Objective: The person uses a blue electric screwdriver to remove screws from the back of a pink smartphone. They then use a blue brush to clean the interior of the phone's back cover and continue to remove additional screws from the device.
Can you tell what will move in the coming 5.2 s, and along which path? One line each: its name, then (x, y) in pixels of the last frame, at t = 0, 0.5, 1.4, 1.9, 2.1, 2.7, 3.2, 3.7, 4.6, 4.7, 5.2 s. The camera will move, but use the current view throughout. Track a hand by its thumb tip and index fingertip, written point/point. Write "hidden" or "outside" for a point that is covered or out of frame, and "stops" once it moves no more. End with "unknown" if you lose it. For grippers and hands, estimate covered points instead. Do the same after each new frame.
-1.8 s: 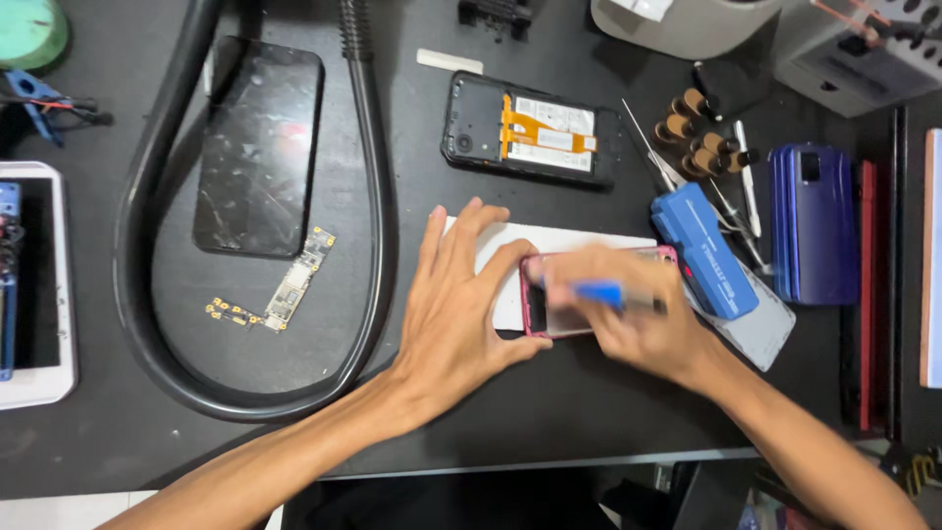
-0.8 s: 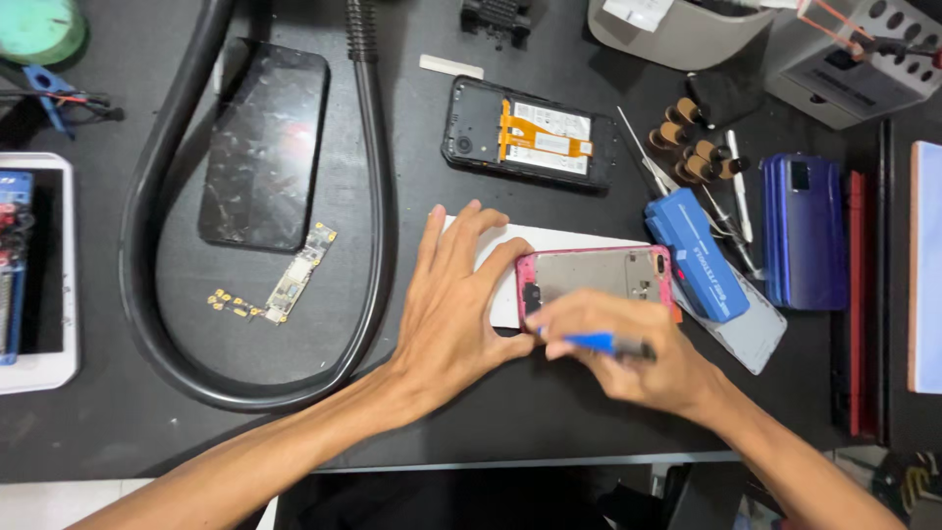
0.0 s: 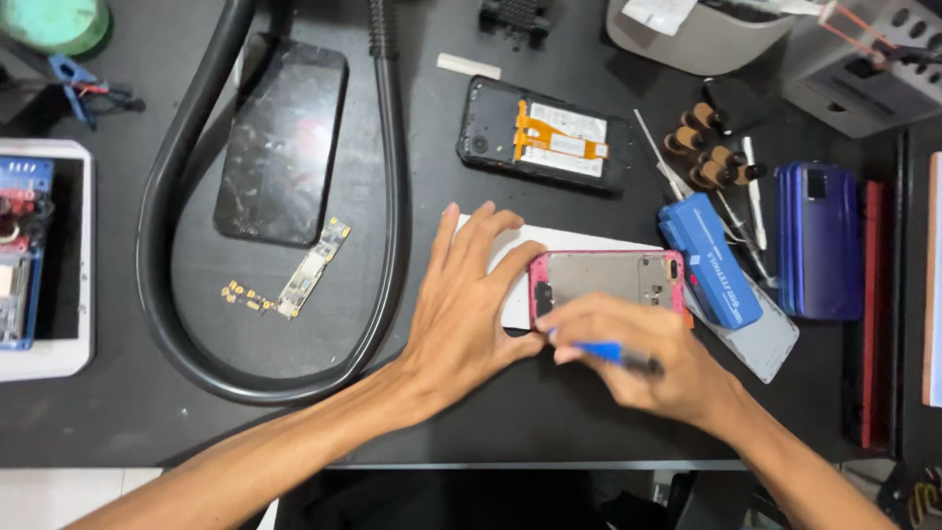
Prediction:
pink smartphone frame: (606, 286) (605, 288) (607, 270) (611, 274) (610, 290) (607, 291) (620, 300) (616, 298) (632, 335) (612, 338) (567, 344)
blue double-ended brush: (603, 352) (605, 355) (595, 326) (592, 330) (602, 359) (722, 296) (720, 305) (773, 300) (786, 294) (775, 294) (762, 360)
left hand: (538, 346)/(540, 247) (537, 343)/(538, 250) (539, 346)/(536, 250) (544, 346)/(542, 250) (538, 348)/(541, 252) (544, 349)/(545, 256) (553, 361)/(560, 289) (578, 366)/(556, 275) (628, 357)/(652, 307) (636, 310)/(640, 307) (596, 275)/(628, 311)
right hand: (569, 345)/(559, 330) (570, 345)/(557, 333) (578, 327)/(557, 311) (569, 331)/(554, 315) (564, 351)/(551, 333) (680, 298)/(686, 289) (695, 310)/(694, 293) (751, 295)/(746, 280) (784, 297)/(764, 281) (762, 308)/(751, 282) (695, 338)/(728, 324)

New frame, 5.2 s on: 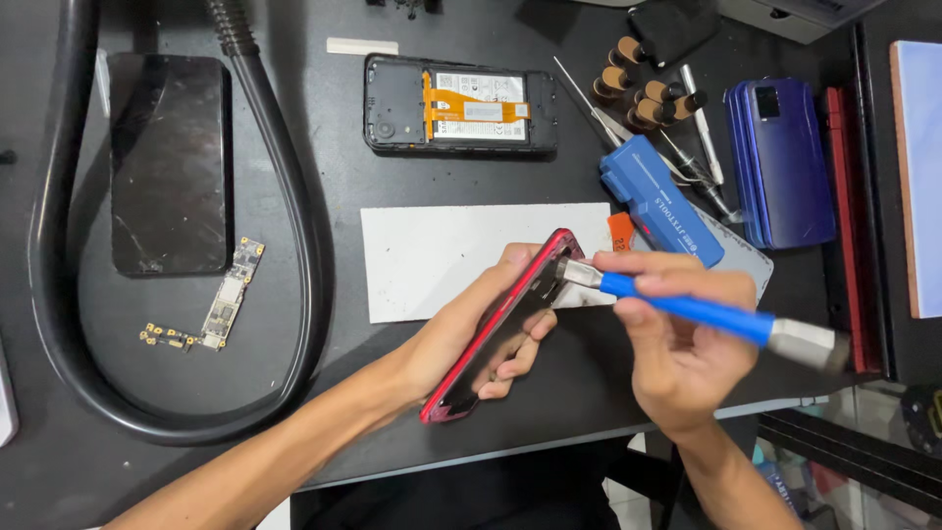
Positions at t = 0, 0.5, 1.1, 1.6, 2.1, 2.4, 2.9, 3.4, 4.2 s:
pink smartphone frame: (502, 327) (495, 318) (490, 316) (485, 324) (491, 310) (492, 314) stops
blue double-ended brush: (698, 311) (683, 291) (646, 313) (610, 380) (645, 284) (660, 275) (659, 336) (602, 411) (622, 356)
left hand: (514, 249)/(566, 278) (505, 243)/(558, 281) (503, 243)/(553, 252) (506, 253)/(570, 244) (503, 227)/(541, 295) (518, 230)/(535, 320) (518, 229)/(540, 318) (514, 221)/(536, 315) (511, 237)/(565, 241)
right hand: (626, 298)/(659, 277) (600, 271)/(642, 254) (570, 276)/(601, 271) (538, 317)/(539, 323) (570, 260)/(603, 247) (585, 260)/(616, 247) (594, 297)/(582, 299) (606, 265)/(609, 260) (562, 319)/(548, 323)

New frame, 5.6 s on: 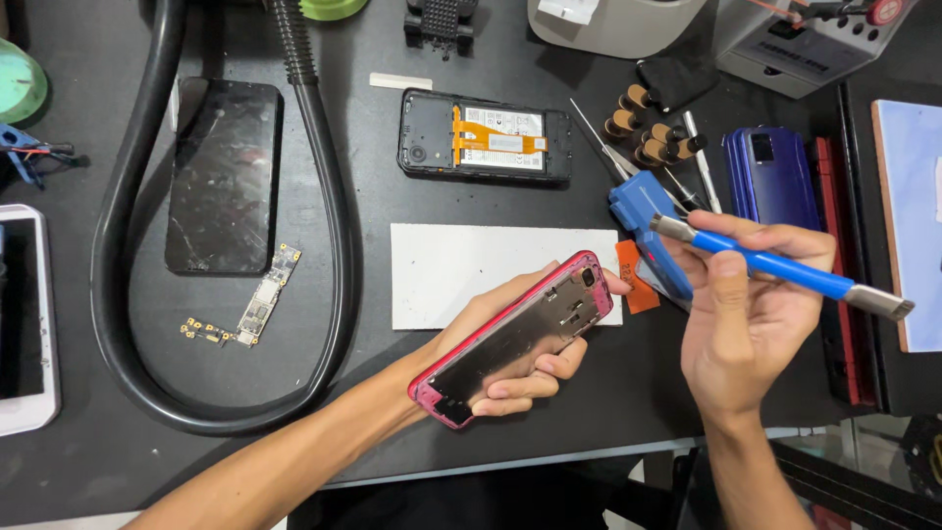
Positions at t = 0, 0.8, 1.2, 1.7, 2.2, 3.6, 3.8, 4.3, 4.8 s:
pink smartphone frame: (512, 340) (511, 347) (507, 340) (495, 300) (488, 303) (485, 311) stops
blue double-ended brush: (777, 266) (754, 265) (710, 260) (610, 265) (595, 272) stops
blue electric screwdriver: hidden hidden hidden hidden (646, 229) (642, 341) (643, 341) (641, 350) (633, 360)
left hand: (549, 269)/(621, 289) (550, 262)/(631, 297) (540, 256)/(619, 286) (492, 205)/(574, 213) (479, 203)/(572, 207) (494, 222)/(567, 210) stops
right hand: (721, 258)/(757, 241) (721, 268)/(693, 267) (730, 261)/(696, 257) (601, 302)/(624, 273) (636, 257)/(684, 194) (610, 359)/(643, 303) (612, 359)/(645, 301) (607, 371)/(639, 316) (603, 375)/(630, 320)

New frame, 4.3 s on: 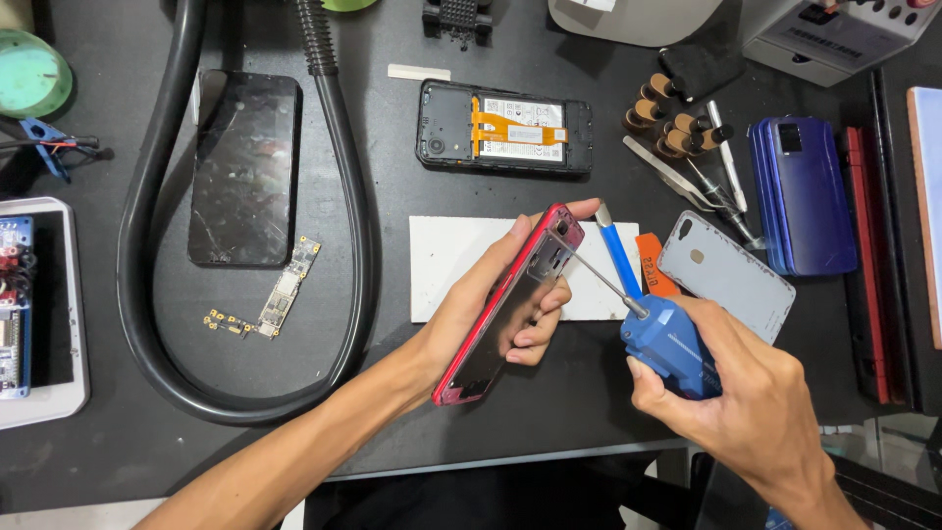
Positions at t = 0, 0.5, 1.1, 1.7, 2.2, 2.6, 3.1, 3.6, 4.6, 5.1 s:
blue electric screwdriver: (671, 344) (664, 354) (657, 364) (650, 373) (646, 372) (644, 350) (649, 343) (649, 355) (564, 425) (564, 423)
left hand: (519, 215)/(592, 204) (514, 215)/(587, 202) (512, 212)/(580, 195) (507, 210)/(577, 190) (505, 209)/(575, 188) (504, 208)/(579, 198) (508, 209)/(588, 202) (502, 211)/(573, 191) (558, 315)/(511, 164) (554, 312)/(512, 169)
right hand: (631, 366)/(664, 310) (626, 371)/(655, 315) (621, 384)/(643, 322) (616, 393)/(641, 326) (614, 392)/(634, 328) (610, 370)/(636, 312) (612, 365)/(643, 308) (613, 373)/(639, 316) (553, 430)/(529, 397) (550, 427)/(537, 407)

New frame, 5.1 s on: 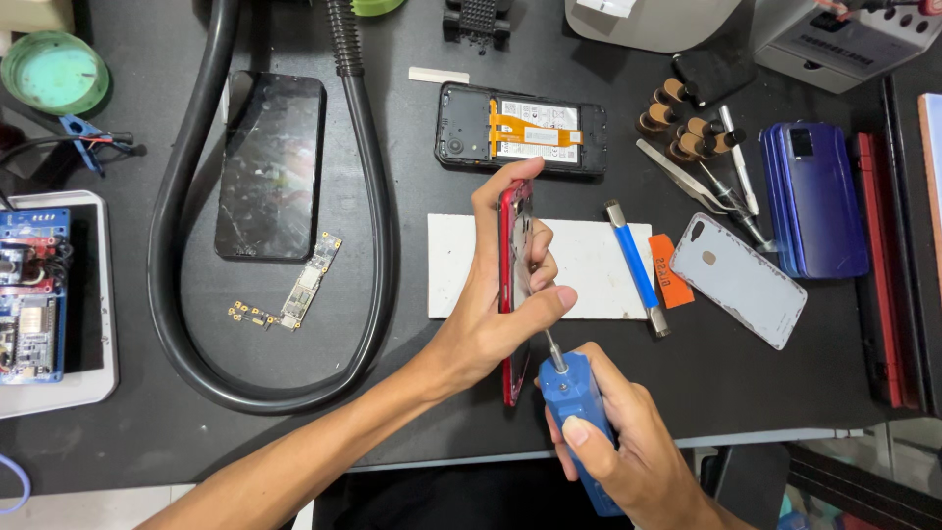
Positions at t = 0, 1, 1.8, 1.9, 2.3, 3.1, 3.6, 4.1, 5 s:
pink smartphone frame: (517, 289) (506, 286) (518, 295) (521, 299) (528, 311) (534, 316) (534, 316) (534, 314) (536, 304)
blue electric screwdriver: (580, 415) (576, 422) (582, 398) (585, 393) (594, 377) (603, 368) (609, 368) (615, 372) (618, 376)
left hand: (574, 304)/(534, 166) (568, 290)/(514, 161) (582, 309)/(532, 179) (588, 312)/(538, 180) (570, 287)/(563, 186) (580, 294)/(590, 203) stops
right hand: (567, 417)/(553, 401) (561, 438)/(551, 406) (564, 405)/(561, 376) (570, 399)/(562, 367) (577, 385)/(569, 346) (584, 384)/(597, 333) (589, 386)/(601, 334) (594, 390)/(608, 330) (596, 394)/(606, 331)

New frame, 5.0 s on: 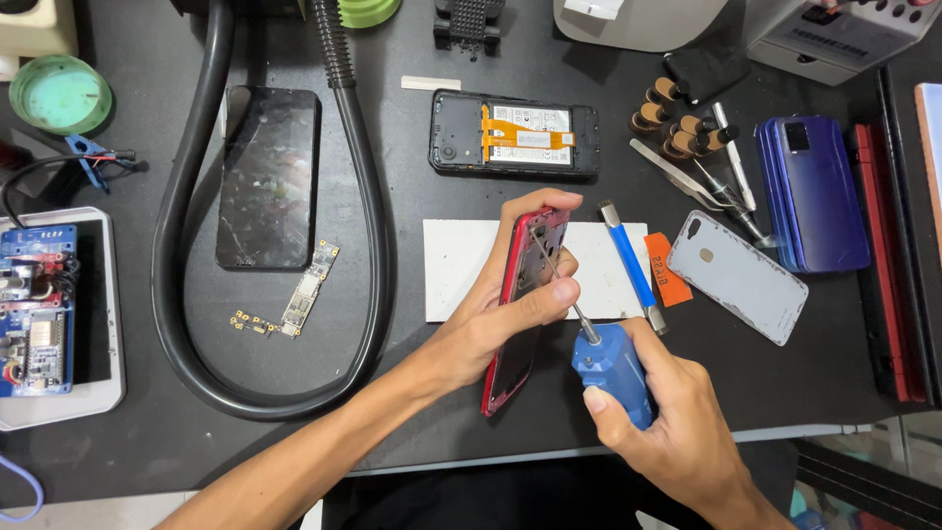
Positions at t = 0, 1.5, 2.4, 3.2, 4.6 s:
pink smartphone frame: (525, 306) (526, 306) (520, 305) (501, 286) (493, 276)
blue electric screwdriver: (612, 375) (613, 374) (607, 382) (608, 382) (603, 400)
left hand: (574, 293)/(573, 204) (573, 293)/(567, 203) (483, 204)/(576, 192) (476, 193)/(546, 170) (448, 188)/(521, 157)
right hand: (590, 394)/(600, 330) (592, 394)/(601, 336) (588, 405)/(599, 358) (574, 402)/(593, 337) (575, 426)/(591, 375)

